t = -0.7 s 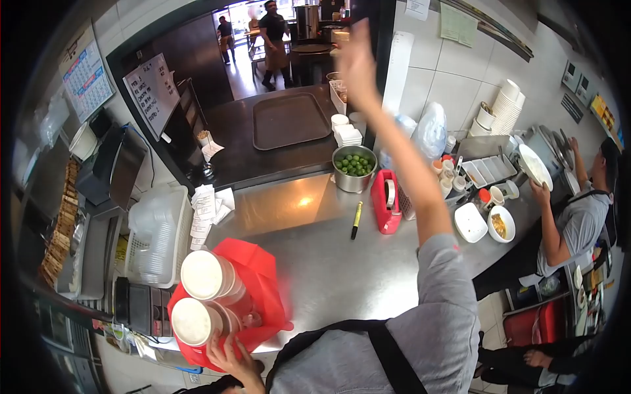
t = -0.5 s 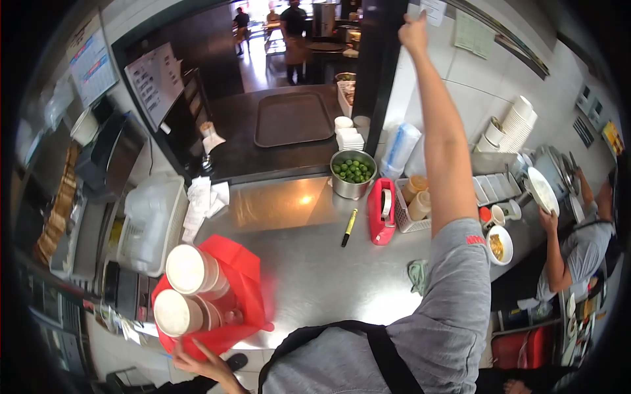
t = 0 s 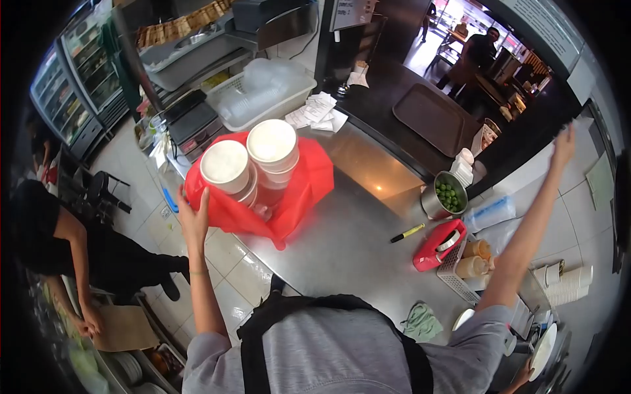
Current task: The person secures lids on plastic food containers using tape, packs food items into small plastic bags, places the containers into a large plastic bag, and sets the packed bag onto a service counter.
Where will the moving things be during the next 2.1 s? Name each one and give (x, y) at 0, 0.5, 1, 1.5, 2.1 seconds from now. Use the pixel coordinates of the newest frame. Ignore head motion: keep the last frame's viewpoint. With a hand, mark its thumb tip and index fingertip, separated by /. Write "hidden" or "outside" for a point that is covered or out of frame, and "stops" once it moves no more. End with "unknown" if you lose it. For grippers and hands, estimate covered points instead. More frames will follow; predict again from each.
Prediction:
red plastic bag: (261, 192) (249, 188) (240, 139) (260, 126) (396, 94)
white paper receipt: (569, 129) (253, 153) hidden hidden hidden
left hand: (206, 189)/(178, 183) (171, 143)/(184, 142) (249, 60)/(247, 49) (208, 106)/(216, 80) (333, 100)/(347, 108)
right hand: (559, 130)/(567, 122) (300, 152)/(298, 129) (227, 63)/(248, 3) (268, 57)/(263, 77) (442, 14)/(432, 22)

